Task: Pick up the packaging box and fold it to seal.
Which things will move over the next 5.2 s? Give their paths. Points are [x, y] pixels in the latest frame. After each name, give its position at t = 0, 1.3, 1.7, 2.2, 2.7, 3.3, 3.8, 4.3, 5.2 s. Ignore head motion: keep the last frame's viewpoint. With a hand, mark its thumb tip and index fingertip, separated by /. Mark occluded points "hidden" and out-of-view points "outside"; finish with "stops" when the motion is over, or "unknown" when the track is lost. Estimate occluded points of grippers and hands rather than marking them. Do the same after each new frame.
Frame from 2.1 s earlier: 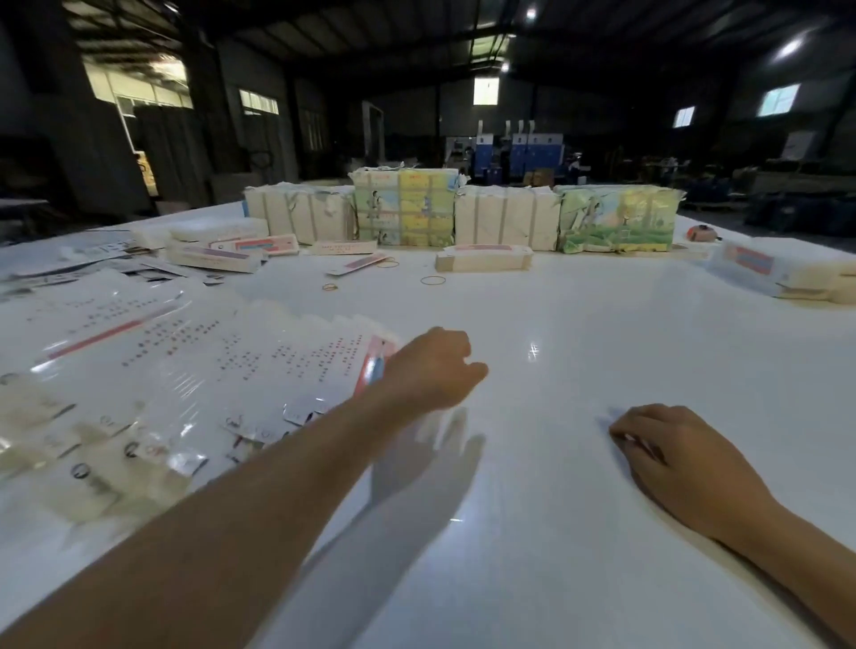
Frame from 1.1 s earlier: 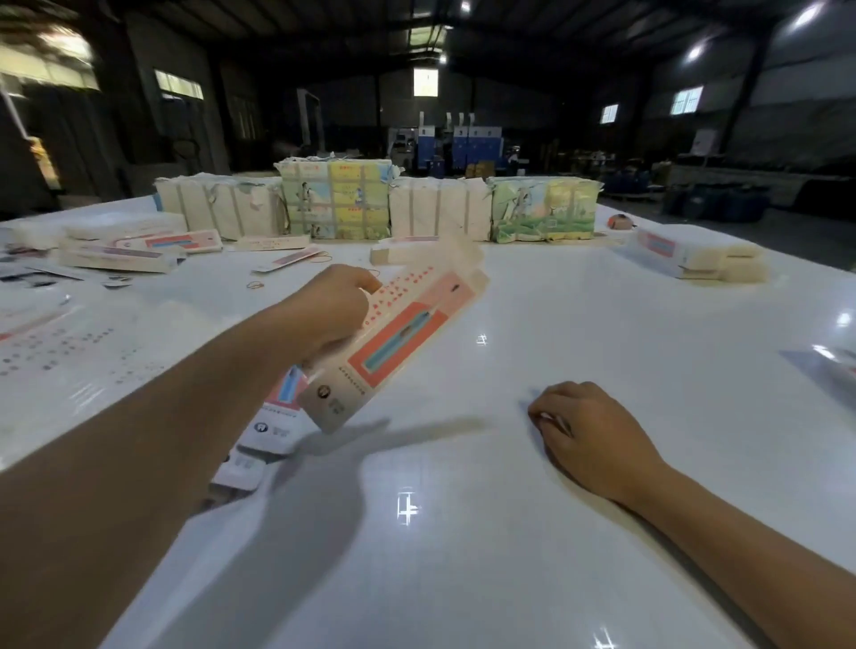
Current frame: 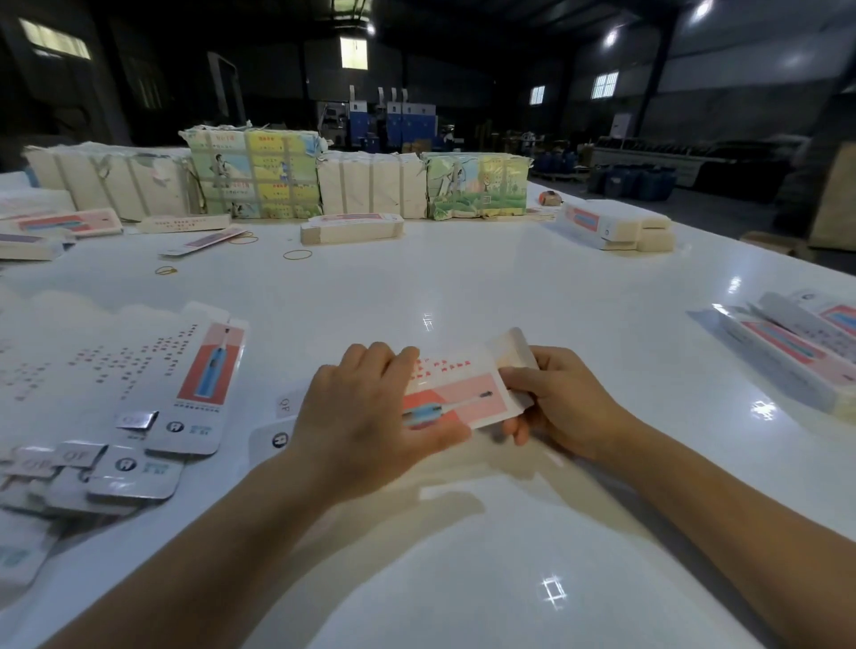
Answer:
white and pink toothbrush box: [408, 405] [408, 383] [416, 391] [420, 392] [418, 389] [428, 392] [427, 392] [440, 399] [450, 399]
left hand: [466, 424]/[423, 348] [455, 415]/[403, 355] [461, 422]/[411, 360] [463, 422]/[413, 360] [470, 420]/[417, 359] [474, 415]/[418, 353] [481, 414]/[428, 354] [477, 431]/[427, 369] [480, 439]/[432, 373]
right hand: [497, 374]/[482, 387] [499, 355]/[480, 341] [497, 353]/[474, 330] [500, 356]/[472, 354] [495, 353]/[475, 337] [500, 334]/[470, 355] [515, 332]/[485, 332] [517, 332]/[506, 353] [538, 333]/[499, 321]

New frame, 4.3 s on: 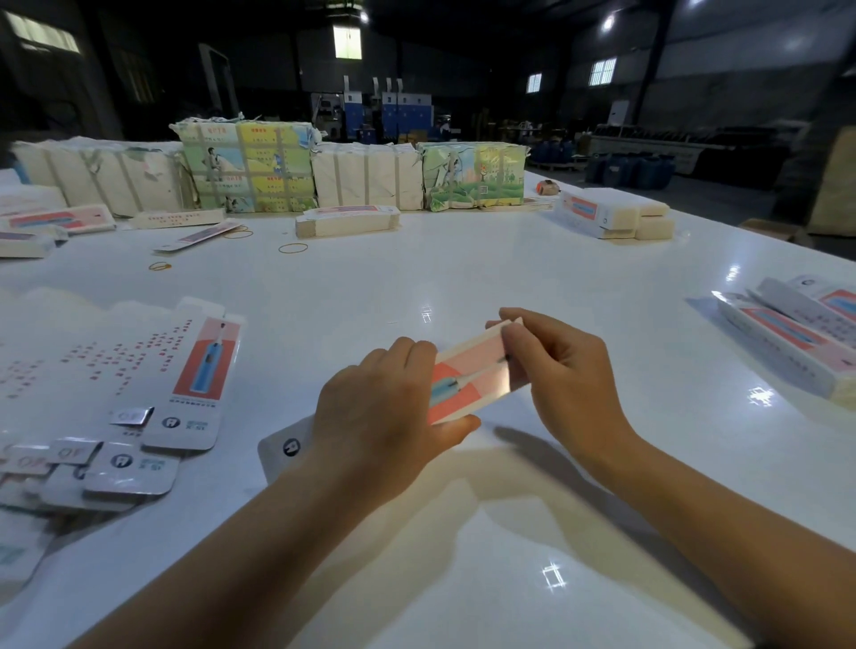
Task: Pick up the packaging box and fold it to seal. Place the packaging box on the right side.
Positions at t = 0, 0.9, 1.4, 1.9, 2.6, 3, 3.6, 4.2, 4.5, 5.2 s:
white and pink toothbrush box: [436, 391] [446, 391] [439, 382] [419, 375] [430, 388] [805, 204] [849, 308] stops
white and pink toothbrush box: [195, 375] [195, 375] [195, 375] [195, 375] [195, 375] [195, 375] [195, 375] [195, 375] [200, 367] [365, 390]
left hand: [475, 422]/[424, 361] [478, 430]/[429, 365] [484, 405]/[423, 356] [466, 386]/[408, 341] [450, 425]/[406, 354] [440, 445]/[439, 393] [449, 425]/[444, 412] [397, 362]/[381, 340] [235, 368]/[160, 370] [321, 359]/[351, 343]
right hand: [514, 322]/[503, 344] [535, 322]/[496, 311] [500, 329]/[495, 289] [490, 339]/[469, 325] [473, 409]/[457, 334] [814, 258]/[828, 239] [665, 274]/[648, 263] [503, 377]/[490, 387] [503, 381]/[492, 394] [513, 377]/[508, 387]

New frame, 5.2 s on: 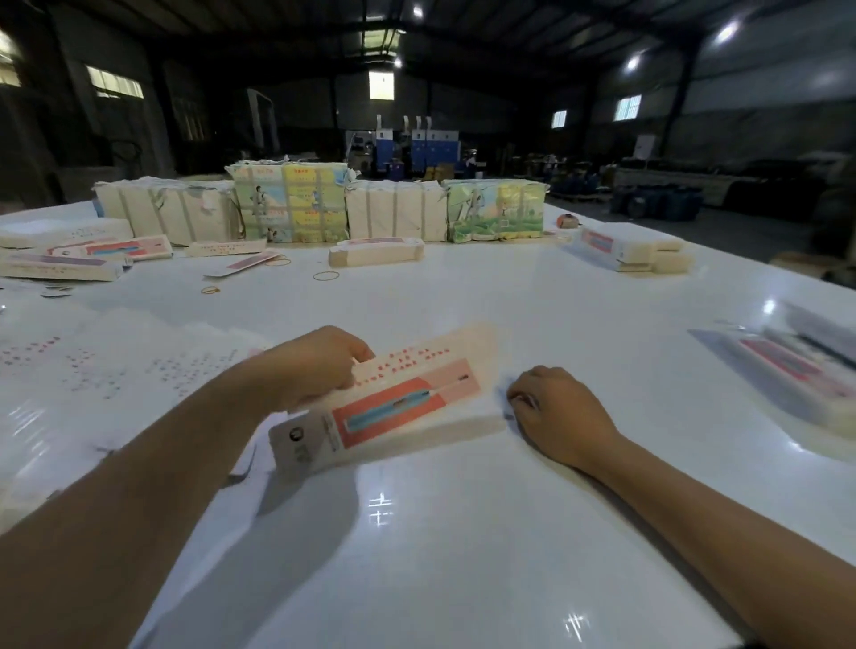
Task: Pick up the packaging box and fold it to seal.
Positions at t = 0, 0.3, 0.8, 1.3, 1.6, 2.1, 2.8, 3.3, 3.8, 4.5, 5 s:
white and pink toothbrush box: [385, 404] [421, 424] [429, 419] [433, 412] [417, 388] [433, 407] [436, 402] [451, 412] [449, 409] [452, 414] [442, 400]
left hand: [348, 375]/[374, 362] [400, 389]/[414, 404] [463, 432]/[430, 380] [469, 437]/[439, 377] [455, 406]/[427, 371] [477, 427]/[443, 379] [480, 427]/[447, 384] [495, 436]/[463, 389] [495, 437]/[456, 379] [499, 434]/[458, 382] [490, 418]/[448, 383]
right hand: [521, 397]/[516, 407] [529, 402]/[517, 406] [523, 395]/[505, 394] [525, 390]/[501, 390] [537, 354]/[525, 340] [514, 363]/[524, 323] [508, 352]/[512, 319] [521, 360]/[498, 355] [528, 354]/[502, 351] [527, 363]/[512, 380] [511, 361]/[491, 354]

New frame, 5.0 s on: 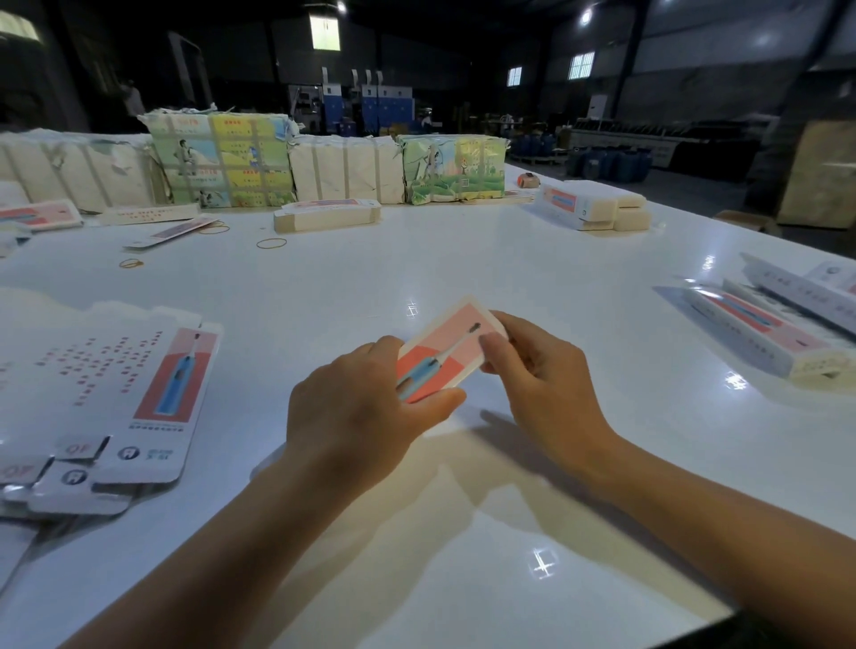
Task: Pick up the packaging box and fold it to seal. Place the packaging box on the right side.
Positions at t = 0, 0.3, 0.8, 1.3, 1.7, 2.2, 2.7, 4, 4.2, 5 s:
white and pink toothbrush box: [409, 377] [415, 372] [435, 402] [795, 266] hidden hidden hidden [760, 295] stops
white and pink toothbrush box: [165, 395] [165, 395] [165, 395] [165, 395] [165, 395] [165, 395] [171, 396] [388, 393] [394, 395] [382, 364]
left hand: [465, 396]/[415, 358] [468, 397]/[409, 354] [453, 435]/[419, 374] [442, 436]/[454, 398] [450, 431]/[446, 427] [439, 408]/[434, 395] [211, 379]/[128, 372] [369, 352]/[381, 355] [382, 355]/[385, 346] [432, 385]/[383, 350]
right hand: [485, 329]/[463, 322] [490, 327]/[469, 311] [460, 420]/[440, 344] [794, 305]/[805, 283] [719, 260]/[724, 235] [450, 367]/[440, 368] [458, 369]/[447, 374] [491, 311]/[468, 332] [471, 349]/[454, 356] [489, 326]/[472, 325]

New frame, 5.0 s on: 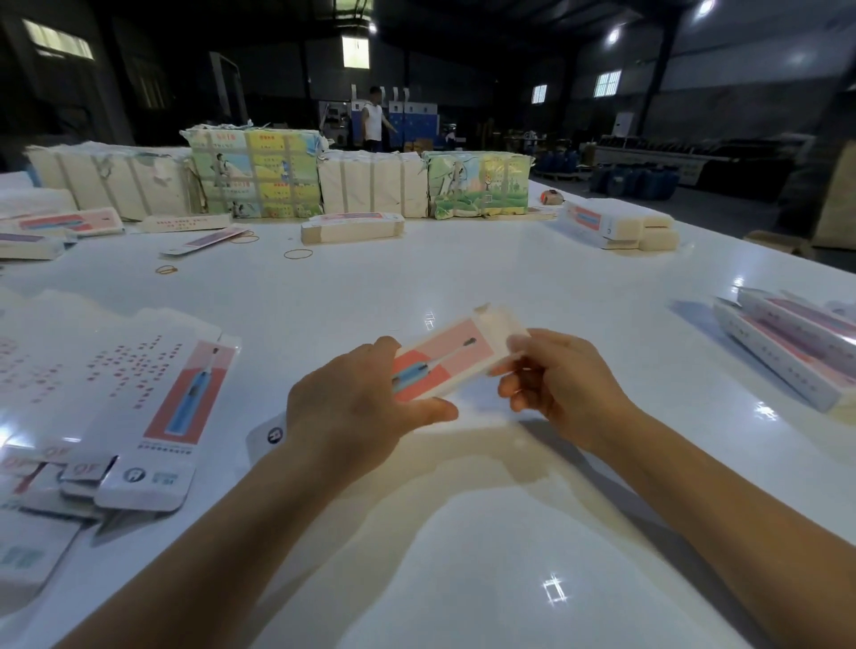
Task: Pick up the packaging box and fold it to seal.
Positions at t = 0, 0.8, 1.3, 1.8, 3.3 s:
white and pink toothbrush box: [404, 379] [414, 387] [417, 383] [432, 385] [431, 384]
left hand: [454, 404]/[406, 365] [462, 419]/[407, 377] [467, 411]/[411, 371] [489, 409]/[429, 368] [477, 402]/[420, 359]
right hand: [512, 346]/[495, 344] [492, 343]/[481, 317] [496, 338]/[478, 333] [493, 333]/[477, 330] [502, 331]/[479, 315]

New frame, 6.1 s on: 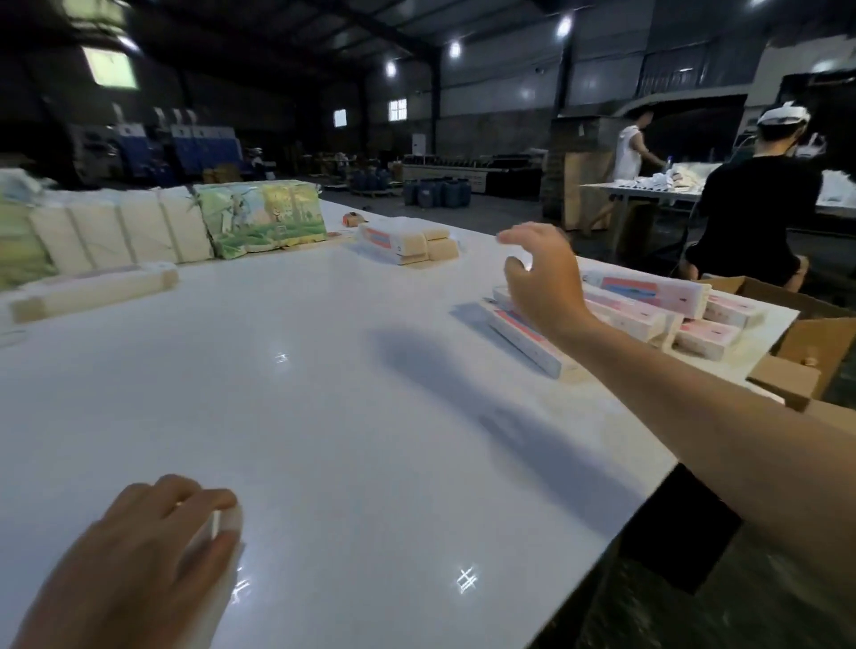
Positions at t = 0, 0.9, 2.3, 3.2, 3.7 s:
white and pink toothbrush box: outside outside [138, 569] [128, 553] [52, 522]
left hand: [228, 540]/[231, 510] outside [143, 483]/[188, 478] [268, 532]/[199, 431] [221, 480]/[145, 460]
right hand: [514, 257]/[497, 236] [293, 450]/[285, 465] [289, 461]/[277, 452] [309, 431]/[291, 444] [321, 381]/[308, 375]

